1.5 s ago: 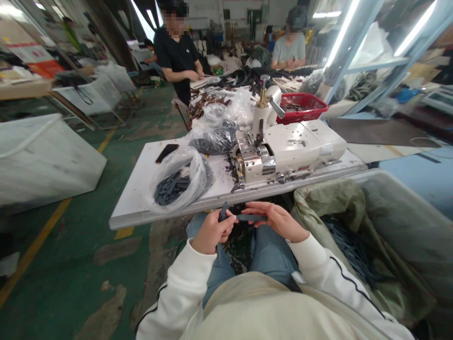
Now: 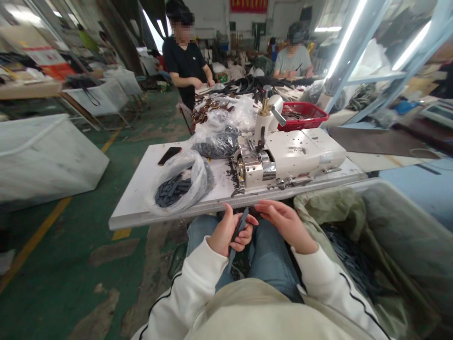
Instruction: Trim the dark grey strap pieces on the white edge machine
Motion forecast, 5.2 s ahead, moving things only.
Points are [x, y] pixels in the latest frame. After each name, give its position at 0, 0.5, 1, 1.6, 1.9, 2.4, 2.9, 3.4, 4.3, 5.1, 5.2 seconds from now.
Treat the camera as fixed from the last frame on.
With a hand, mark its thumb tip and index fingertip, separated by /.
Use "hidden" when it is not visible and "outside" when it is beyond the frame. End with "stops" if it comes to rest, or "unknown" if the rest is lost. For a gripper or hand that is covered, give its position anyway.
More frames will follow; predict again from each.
small bunch of dark grey straps: [239, 230] [232, 237] [231, 231] [225, 215] [221, 210] [219, 209] [216, 208] [216, 205] [222, 214] [225, 232] [227, 236]
dark grey strap piece: hidden [243, 218] [242, 215] [253, 205] [250, 206] [248, 208] [247, 216] [254, 177] hidden hidden hidden
left hand: [229, 200]/[252, 224] [243, 219]/[247, 228] [241, 217]/[246, 224] [241, 210]/[235, 214] [236, 208]/[229, 213] [234, 209]/[227, 213] [232, 208]/[223, 212] [225, 204]/[227, 211] [220, 197]/[235, 210] [238, 218]/[235, 222] [241, 217]/[236, 222]
right hand: [273, 208]/[265, 204] [246, 208]/[246, 212] [248, 204]/[252, 213] [269, 197]/[268, 209] [268, 202]/[263, 211] [266, 204]/[256, 203] [256, 233]/[251, 205] [252, 182]/[255, 190] unknown

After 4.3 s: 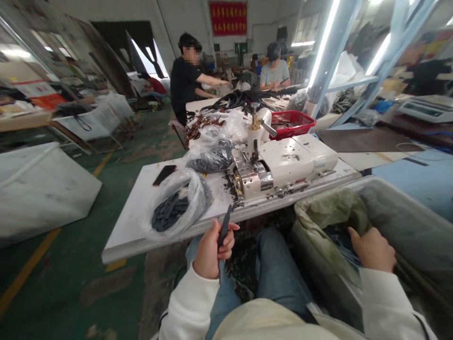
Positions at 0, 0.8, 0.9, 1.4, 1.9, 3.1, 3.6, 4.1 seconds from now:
small bunch of dark grey straps: [223, 234] [228, 254] [231, 258] [223, 271] [219, 265] hidden hidden hidden
dark grey strap piece: hidden [245, 225] [248, 220] [255, 175] [279, 173] hidden hidden hidden
dark grey strap piece: hidden hidden hidden hidden hidden [248, 233] [240, 233] [237, 226]
left hand: [220, 217]/[237, 227] [240, 237]/[237, 240] [243, 236]/[239, 241] [232, 231]/[236, 238] [213, 221]/[232, 228] [234, 231]/[234, 232] [230, 224]/[229, 234] [231, 222]/[230, 229]

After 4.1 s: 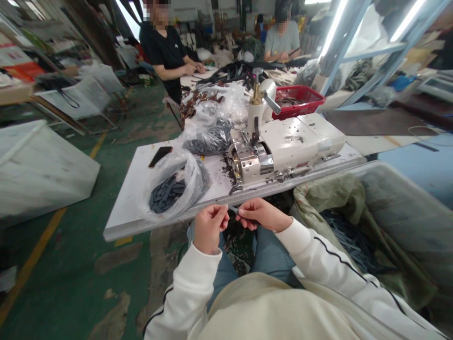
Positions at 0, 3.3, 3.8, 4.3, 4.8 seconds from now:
large bunch of dark grey straps: hidden [147, 177] [169, 194] [203, 228] [215, 232]
dark grey strap piece: hidden hidden hidden [219, 224] [236, 215]
left hand: [227, 206]/[227, 213] [147, 165]/[144, 166] [171, 179]/[171, 191] [209, 210]/[217, 218] [225, 209]/[219, 216]

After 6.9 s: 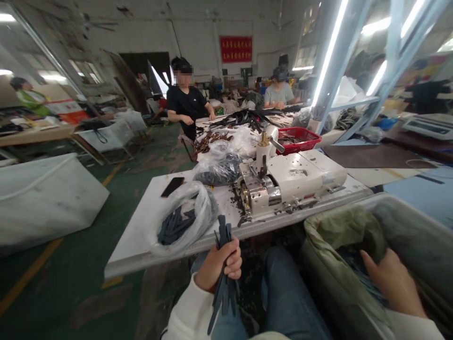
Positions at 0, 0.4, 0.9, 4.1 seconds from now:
large bunch of dark grey straps: [226, 264] [254, 289] [245, 286] [229, 258]
dark grey strap piece: hidden [252, 251] [261, 237] hidden
left hand: [239, 241]/[234, 251] [271, 264]/[259, 279] [260, 264]/[257, 270] [243, 234]/[238, 241]

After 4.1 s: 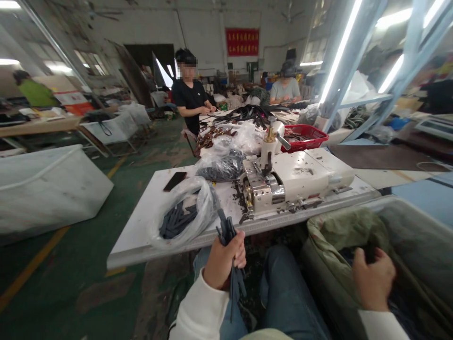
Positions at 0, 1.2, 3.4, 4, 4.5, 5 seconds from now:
large bunch of dark grey straps: [231, 255] [236, 275] [221, 262] [251, 276] [242, 273] [231, 269]
dark grey strap piece: hidden [256, 234] [323, 190] hidden hidden hidden
dark grey strap piece: hidden hidden hidden hidden [265, 231] [258, 246]
left hand: [246, 231]/[241, 239] [248, 247]/[253, 259] [229, 233]/[225, 249] [271, 261]/[263, 268] [252, 243]/[253, 249] [243, 241]/[243, 237]
right hand: [357, 247]/[366, 246] [264, 218]/[258, 220] [326, 199]/[317, 203] [253, 234]/[264, 250] [278, 216]/[273, 215] [281, 257]/[273, 259]

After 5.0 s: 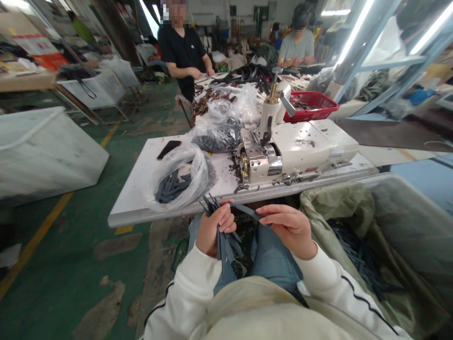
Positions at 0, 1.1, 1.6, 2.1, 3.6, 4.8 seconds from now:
large bunch of dark grey straps: [219, 230] [218, 223] [217, 224] [228, 220] [230, 236] [222, 229]
dark grey strap piece: [247, 211] [261, 167] [273, 150] hidden hidden hidden
dark grey strap piece: hidden hidden hidden hidden [260, 210] [254, 223]
left hand: [232, 206]/[233, 203] [231, 203]/[230, 210] [226, 202]/[221, 214] [232, 190]/[233, 203] [251, 231]/[244, 234] [239, 217]/[233, 217]
right hand: [268, 221]/[260, 222] [260, 171]/[261, 182] [267, 153]/[270, 158] unknown

